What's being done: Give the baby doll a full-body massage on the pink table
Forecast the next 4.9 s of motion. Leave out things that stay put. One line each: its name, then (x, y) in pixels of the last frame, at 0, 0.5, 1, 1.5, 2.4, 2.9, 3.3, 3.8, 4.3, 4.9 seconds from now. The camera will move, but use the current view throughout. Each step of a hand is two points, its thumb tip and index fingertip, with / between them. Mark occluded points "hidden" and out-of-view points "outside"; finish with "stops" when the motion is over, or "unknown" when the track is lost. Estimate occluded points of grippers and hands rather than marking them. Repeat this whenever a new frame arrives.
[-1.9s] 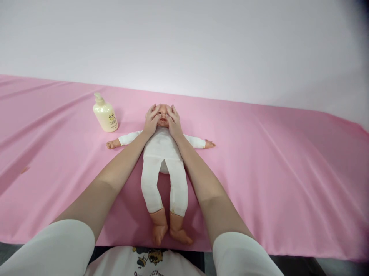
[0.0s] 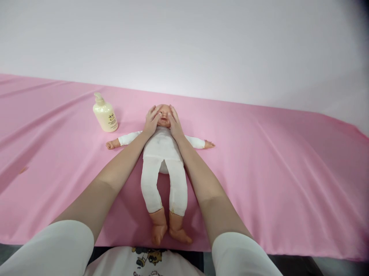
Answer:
right hand: (169, 113)/(169, 105) (174, 113)/(172, 106) (172, 114)/(172, 107) (172, 114)/(172, 106) (173, 120)/(172, 108) (167, 119)/(173, 106) (171, 121)/(172, 107) (172, 117)/(172, 107) (166, 120)/(172, 106) (169, 121)/(173, 107)

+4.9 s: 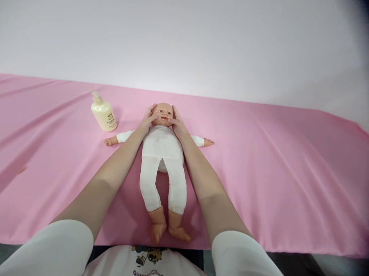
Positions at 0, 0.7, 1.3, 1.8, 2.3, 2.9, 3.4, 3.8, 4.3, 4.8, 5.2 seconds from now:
left hand: (159, 115)/(157, 104) (156, 113)/(157, 105) (154, 108)/(157, 105) (154, 110)/(156, 106) (163, 116)/(157, 105) (159, 111)/(158, 105) (154, 108)/(156, 106) (154, 112)/(156, 106) (164, 121)/(156, 103) (162, 120)/(156, 103) (154, 117)/(155, 104)
right hand: (168, 120)/(172, 105) (172, 116)/(172, 106) (172, 113)/(172, 106) (171, 114)/(172, 105) (165, 119)/(172, 105) (174, 120)/(172, 106) (171, 118)/(172, 106) (170, 121)/(172, 106) (169, 124)/(173, 105) (166, 122)/(172, 105) (173, 123)/(173, 106)

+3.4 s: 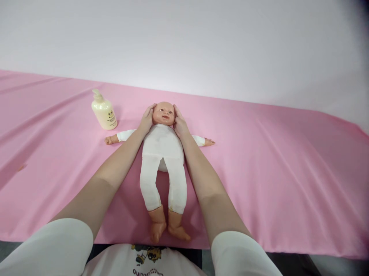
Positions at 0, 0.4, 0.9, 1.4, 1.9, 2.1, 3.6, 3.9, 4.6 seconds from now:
left hand: (155, 107)/(157, 105) (155, 111)/(157, 105) (165, 120)/(157, 102) (163, 119)/(157, 102) (155, 116)/(156, 103) (158, 116)/(157, 102) (155, 122)/(158, 102) (158, 116)/(158, 102) (156, 121)/(158, 102)
right hand: (172, 117)/(173, 105) (171, 120)/(173, 105) (169, 123)/(174, 104) (167, 121)/(173, 104) (174, 122)/(174, 105) (170, 123)/(174, 105) (171, 123)/(174, 105) (171, 120)/(174, 105) (171, 125)/(174, 105)

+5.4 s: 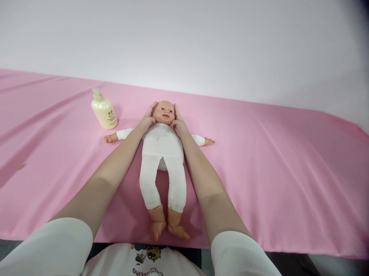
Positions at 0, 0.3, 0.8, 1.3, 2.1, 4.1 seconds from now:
left hand: (155, 122)/(158, 103) (155, 121)/(158, 103) (155, 120)/(158, 102) (165, 119)/(158, 102) (156, 107)/(158, 103) (162, 118)/(160, 102)
right hand: (170, 123)/(174, 105) (170, 123)/(174, 105) (164, 121)/(176, 103) (166, 119)/(174, 103) (172, 115)/(173, 103) (169, 122)/(175, 104)

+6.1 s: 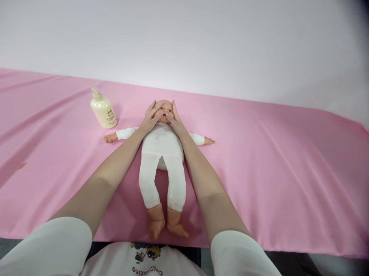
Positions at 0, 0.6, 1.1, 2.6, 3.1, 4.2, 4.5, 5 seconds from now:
left hand: (162, 114)/(162, 104) (162, 113)/(155, 101) (161, 113)/(163, 104) (153, 107)/(156, 103) (155, 114)/(157, 103) (165, 122)/(158, 102) (164, 121)/(158, 102) (160, 120)/(158, 102)
right hand: (165, 113)/(174, 100) (166, 112)/(177, 103) (166, 113)/(168, 102) (172, 111)/(174, 105) (170, 115)/(174, 106) (162, 123)/(177, 102) (161, 123)/(176, 101) (166, 121)/(175, 104)

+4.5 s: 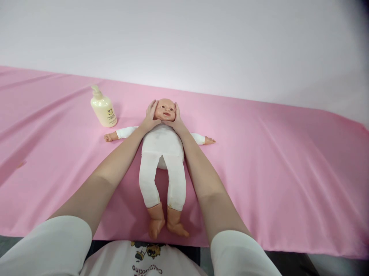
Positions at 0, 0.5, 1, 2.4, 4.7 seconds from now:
left hand: (164, 120)/(158, 101) (161, 119)/(159, 101) (164, 121)/(158, 101) (157, 108)/(157, 101) unknown
right hand: (162, 122)/(176, 100) (167, 120)/(176, 103) (163, 122)/(176, 101) (172, 112)/(175, 102) (172, 109)/(171, 102)

